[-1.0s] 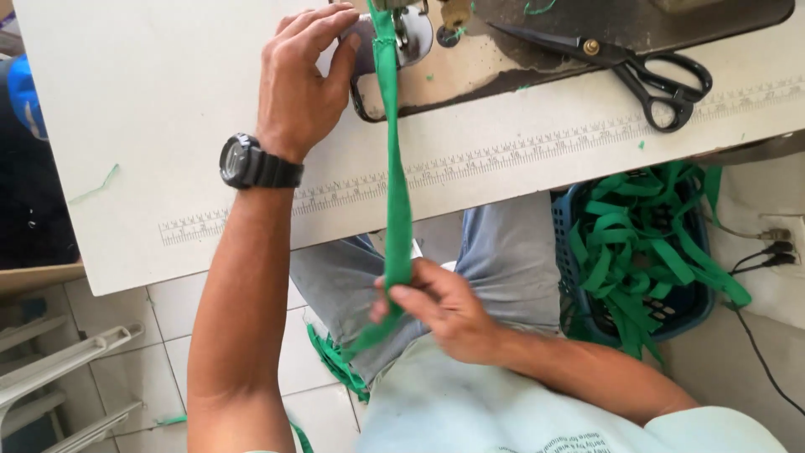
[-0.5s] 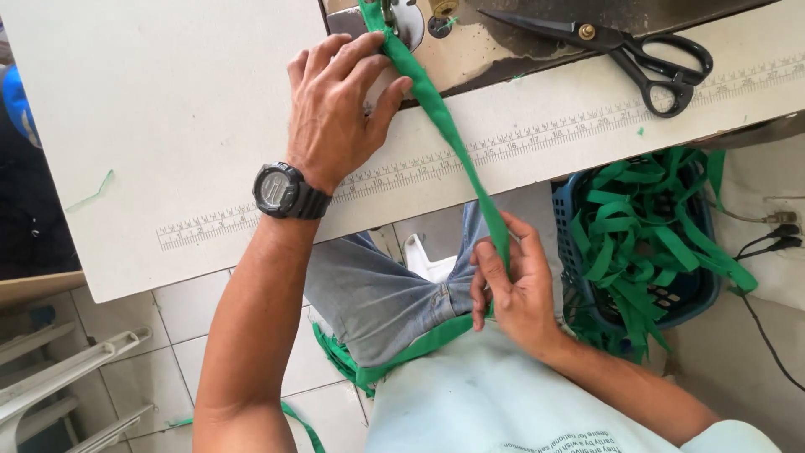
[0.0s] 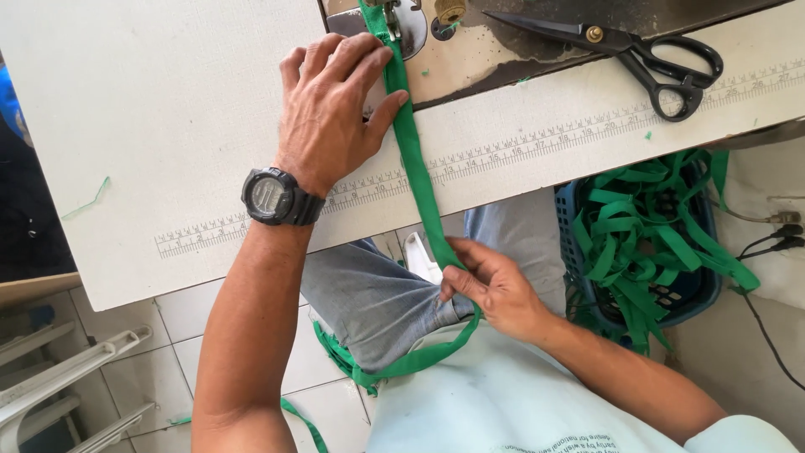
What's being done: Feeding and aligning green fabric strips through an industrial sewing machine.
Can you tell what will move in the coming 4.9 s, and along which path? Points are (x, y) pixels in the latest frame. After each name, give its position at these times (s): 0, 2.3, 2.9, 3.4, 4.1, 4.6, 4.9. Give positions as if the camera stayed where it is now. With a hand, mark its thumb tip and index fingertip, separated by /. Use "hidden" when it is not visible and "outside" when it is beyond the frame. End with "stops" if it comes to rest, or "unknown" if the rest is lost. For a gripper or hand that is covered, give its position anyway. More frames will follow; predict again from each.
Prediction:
long green fabric strip: (428, 208) (435, 230) (447, 259) (439, 227) (436, 228) (431, 216) (433, 226)
left hand: (407, 94)/(388, 50) (397, 61)/(378, 41) (441, 165)/(417, 126) (444, 178)/(423, 140) (444, 166)/(418, 126) (440, 159)/(414, 120) (436, 148)/(413, 114)
right hand: (447, 275)/(435, 241) (451, 283)/(417, 282) (469, 377)/(482, 376) (467, 351)/(470, 350) (459, 294)/(453, 298) (452, 255)/(443, 260) (442, 233)/(437, 231)

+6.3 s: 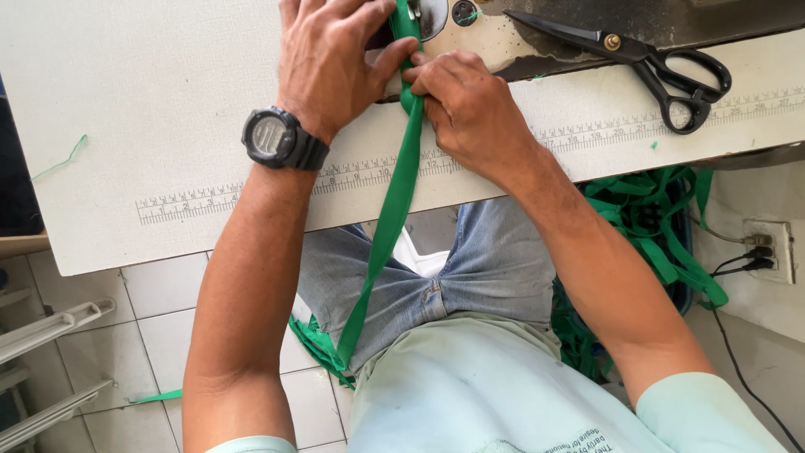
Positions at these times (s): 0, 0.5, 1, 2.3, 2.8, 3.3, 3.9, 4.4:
long green fabric strip: (400, 195) (393, 185) (481, 198) (449, 253) (460, 249) (443, 271) (439, 244) (437, 230)
left hand: (412, 39)/(392, 4) (393, 310)/(365, 303) (368, 369)/(376, 337) unknown
right hand: (429, 96)/(420, 93) (434, 232)/(423, 200) (522, 253)/(505, 233) (451, 331)/(455, 312) (448, 308)/(459, 296) (454, 345)/(466, 323) (456, 324)/(448, 316) (451, 318)/(451, 319)

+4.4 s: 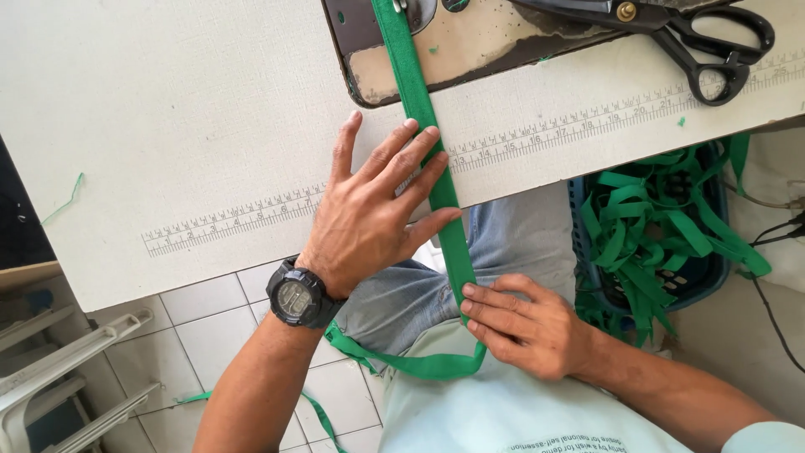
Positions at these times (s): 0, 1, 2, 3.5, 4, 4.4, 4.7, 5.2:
long green fabric strip: (453, 239) (438, 215) (445, 215) (401, 217) (456, 289) (467, 287) (459, 276) (458, 255)
left hand: (463, 213)/(445, 160) (445, 165)/(426, 111) (436, 132)/(416, 73) (404, 272)/(369, 259) outside outside (454, 249)/(444, 207) (463, 223)/(453, 190)
right hand: (475, 330)/(475, 331) (452, 263)/(446, 268) (453, 178)/(436, 191) (470, 165)/(392, 156) (427, 218)/(411, 223) (506, 408)/(473, 375) (477, 350)/(453, 336) (487, 371)/(466, 358)

